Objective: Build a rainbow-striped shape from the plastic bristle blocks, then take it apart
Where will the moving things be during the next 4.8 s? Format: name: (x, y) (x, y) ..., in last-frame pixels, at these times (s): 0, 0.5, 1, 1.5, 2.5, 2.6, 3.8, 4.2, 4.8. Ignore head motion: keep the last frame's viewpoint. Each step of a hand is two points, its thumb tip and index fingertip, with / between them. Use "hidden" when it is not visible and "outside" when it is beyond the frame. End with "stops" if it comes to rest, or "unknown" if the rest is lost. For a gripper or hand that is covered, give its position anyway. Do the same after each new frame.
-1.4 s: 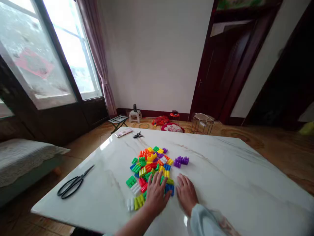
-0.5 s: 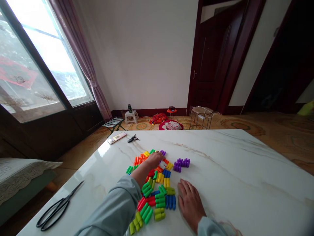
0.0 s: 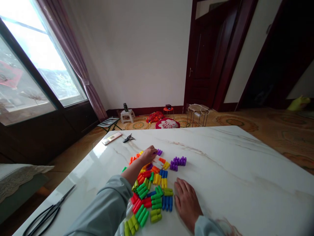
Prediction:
purple plastic block: (159, 152) (159, 153) (159, 154) (160, 189) (177, 198) (178, 197) (176, 193) (176, 192) (173, 188)
purple plastic block: hidden hidden (156, 159) (156, 203) hidden hidden hidden hidden hidden
left hand: (156, 155)/(159, 154) (163, 152)/(159, 149) (157, 149)/(162, 152) (156, 189)/(160, 180) (175, 195)/(172, 187) (175, 198)/(172, 186) (176, 220)/(183, 208) (173, 211)/(177, 206) (177, 219)/(180, 216)
right hand: (178, 195)/(174, 183) (178, 196)/(174, 183) (177, 195)/(174, 183) (178, 194)/(175, 183) (178, 198)/(175, 191) (178, 198)/(176, 191) (178, 192)/(177, 189) (178, 192)/(175, 187) (174, 189)/(172, 188)

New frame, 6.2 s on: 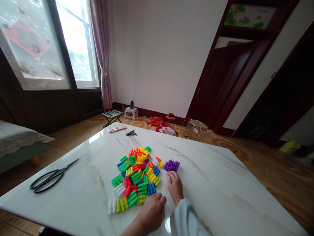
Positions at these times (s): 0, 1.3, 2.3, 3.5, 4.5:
purple plastic block: hidden hidden (166, 200) (182, 170) (178, 171)
left hand: (162, 208)/(164, 208) (170, 218)/(169, 190) (161, 203)/(164, 201) stops
right hand: (171, 178)/(166, 174) (163, 201)/(165, 199) (164, 202)/(164, 198) (181, 171)/(181, 170) (165, 183)/(165, 189)

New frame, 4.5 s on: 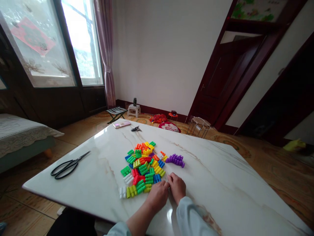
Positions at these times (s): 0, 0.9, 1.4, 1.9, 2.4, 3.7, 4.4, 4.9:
left hand: (166, 190)/(168, 190) (155, 156)/(156, 147) (149, 146)/(150, 149) (149, 151)/(153, 148) (150, 151)/(153, 150) (151, 145)/(152, 149) (153, 157)/(154, 154) (158, 153)/(157, 152)

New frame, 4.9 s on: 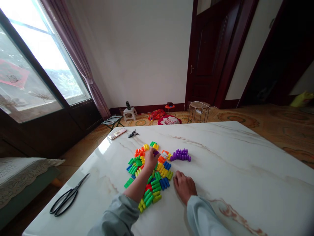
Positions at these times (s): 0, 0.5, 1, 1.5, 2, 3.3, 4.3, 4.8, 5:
purple plastic block: (156, 152) (173, 174) (176, 173) (177, 174) (184, 168) (179, 163) (173, 161) stops
left hand: (160, 154)/(158, 153) (173, 174)/(172, 171) (177, 229)/(185, 231) (168, 187)/(174, 178) (170, 188)/(176, 183) (171, 190)/(177, 182) (169, 186)/(173, 172) (170, 189)/(173, 173) (170, 190)/(173, 173)
right hand: (176, 177)/(176, 178) (174, 176)/(174, 172) (177, 175)/(177, 175) (178, 174)/(177, 174) (186, 169)/(187, 168) (178, 163)/(180, 160) (174, 176)/(172, 176) (172, 191)/(167, 188) (173, 192)/(168, 187)

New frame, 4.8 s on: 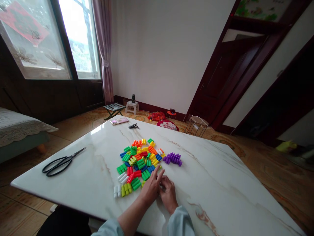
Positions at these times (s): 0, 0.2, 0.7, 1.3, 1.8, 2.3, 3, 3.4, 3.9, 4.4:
purple plastic block: hidden hidden (165, 178) (174, 170) (174, 164) stops
left hand: (157, 184)/(164, 171) (157, 185)/(164, 171) (156, 183)/(162, 170) (157, 184)/(162, 183) (158, 183)/(162, 183) (158, 183)/(163, 183) (158, 183)/(163, 182) stops
right hand: (159, 186)/(156, 182) (160, 187)/(157, 182) (168, 178)/(167, 178) (175, 170)/(174, 167) (174, 169)/(173, 167) (168, 172)/(166, 165) (169, 170)/(168, 166) (167, 171)/(167, 166) (164, 176)/(167, 167) (164, 176)/(167, 167)

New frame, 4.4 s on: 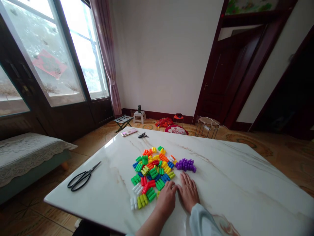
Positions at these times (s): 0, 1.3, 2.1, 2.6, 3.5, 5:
left hand: (174, 192)/(179, 189) (174, 192)/(179, 189) (174, 192)/(180, 189) (177, 197)/(180, 197) (156, 166)/(158, 159) (175, 183)/(176, 176)

